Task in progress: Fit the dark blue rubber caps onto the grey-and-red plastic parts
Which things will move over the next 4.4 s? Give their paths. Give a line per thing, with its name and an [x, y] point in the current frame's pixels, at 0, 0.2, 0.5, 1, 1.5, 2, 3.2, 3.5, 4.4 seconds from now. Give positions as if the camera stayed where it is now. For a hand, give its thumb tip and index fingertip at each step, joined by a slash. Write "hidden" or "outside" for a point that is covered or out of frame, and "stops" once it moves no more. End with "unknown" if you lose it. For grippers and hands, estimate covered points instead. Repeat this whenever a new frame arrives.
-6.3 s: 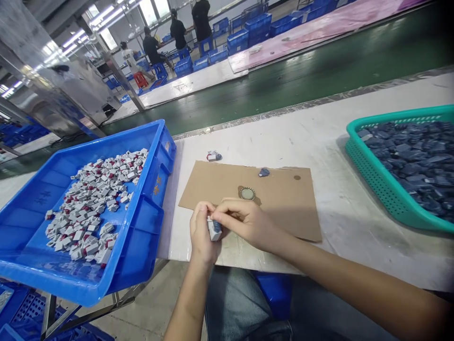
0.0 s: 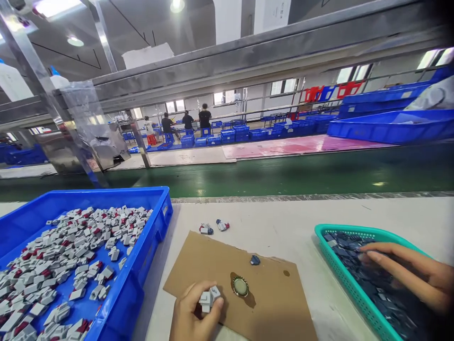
grey-and-red plastic part: [209, 298] [209, 303] [202, 298] [198, 285] [203, 301] [202, 309] [193, 278] [192, 282] [196, 287]
dark blue rubber cap: hidden hidden [267, 281] [241, 286] [247, 286] [228, 292] [233, 280] [237, 270] [232, 281]
left hand: [218, 296]/[217, 287] [221, 301]/[221, 296] [212, 294]/[211, 281] [203, 287]/[198, 265] [206, 303]/[209, 291] [198, 312]/[202, 314] [193, 285]/[184, 268] [195, 289]/[190, 268] [202, 291]/[196, 276]

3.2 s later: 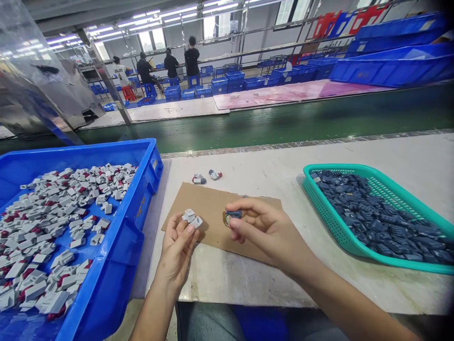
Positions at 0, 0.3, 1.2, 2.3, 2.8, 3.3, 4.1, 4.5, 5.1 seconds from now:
grey-and-red plastic part: [192, 219] [192, 222] [196, 225] [202, 233] [203, 234] [208, 239] [206, 259] [177, 239] [180, 238]
dark blue rubber cap: [234, 214] [234, 208] [229, 218] [216, 226] [217, 230] [219, 237] [212, 249] [179, 227] [182, 228]
left hand: [193, 224]/[183, 212] [196, 227]/[189, 212] [203, 228]/[195, 217] [212, 238]/[203, 225] [212, 240]/[204, 225] [218, 249]/[210, 232] [203, 240]/[206, 248] [179, 218]/[182, 233] [181, 217]/[183, 235]
right hand: [230, 218]/[225, 210] [233, 210]/[229, 209] [234, 217]/[235, 219] [215, 229]/[218, 225] [216, 236]/[221, 229] [220, 244]/[222, 239] [212, 258]/[216, 250] [200, 251]/[192, 221] [173, 252]/[179, 222]

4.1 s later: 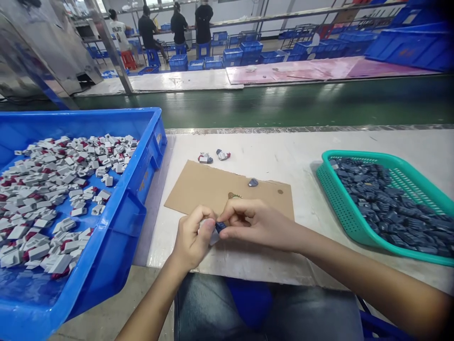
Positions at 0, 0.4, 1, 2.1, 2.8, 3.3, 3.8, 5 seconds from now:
grey-and-red plastic part: [214, 236] [183, 215] [186, 214] [219, 239] [211, 233] [185, 215] [191, 217] hidden
dark blue rubber cap: [221, 227] [186, 204] [188, 204] [223, 236] [217, 232] [188, 205] [196, 209] hidden
left hand: [212, 218]/[214, 226] [185, 194]/[189, 209] [187, 194]/[190, 211] [214, 214]/[222, 231] [205, 207]/[213, 225] [186, 194]/[193, 204] [192, 193]/[198, 209] unknown
right hand: [221, 236]/[225, 228] [208, 228]/[202, 197] [179, 227]/[185, 198] [230, 173]/[210, 185] [230, 174]/[212, 181] [270, 175]/[249, 174] [203, 214]/[192, 206] unknown

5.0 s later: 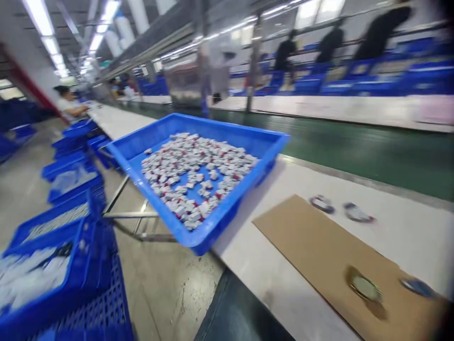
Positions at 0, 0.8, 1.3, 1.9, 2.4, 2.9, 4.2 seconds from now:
grey-and-red plastic part: hidden hidden hidden outside [334, 303] [316, 287] [326, 300]
dark blue rubber cap: hidden hidden hidden outside [407, 303] [380, 295] [367, 311]

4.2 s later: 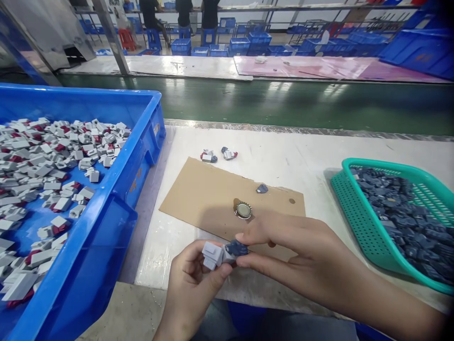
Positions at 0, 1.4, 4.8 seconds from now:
grey-and-red plastic part: [216, 255] [226, 261] hidden
dark blue rubber cap: [237, 249] [246, 257] [243, 183]
left hand: [233, 258]/[225, 250] [238, 266]/[233, 255] unknown
right hand: [244, 257]/[243, 246] [255, 259]/[247, 260] outside/[430, 200]

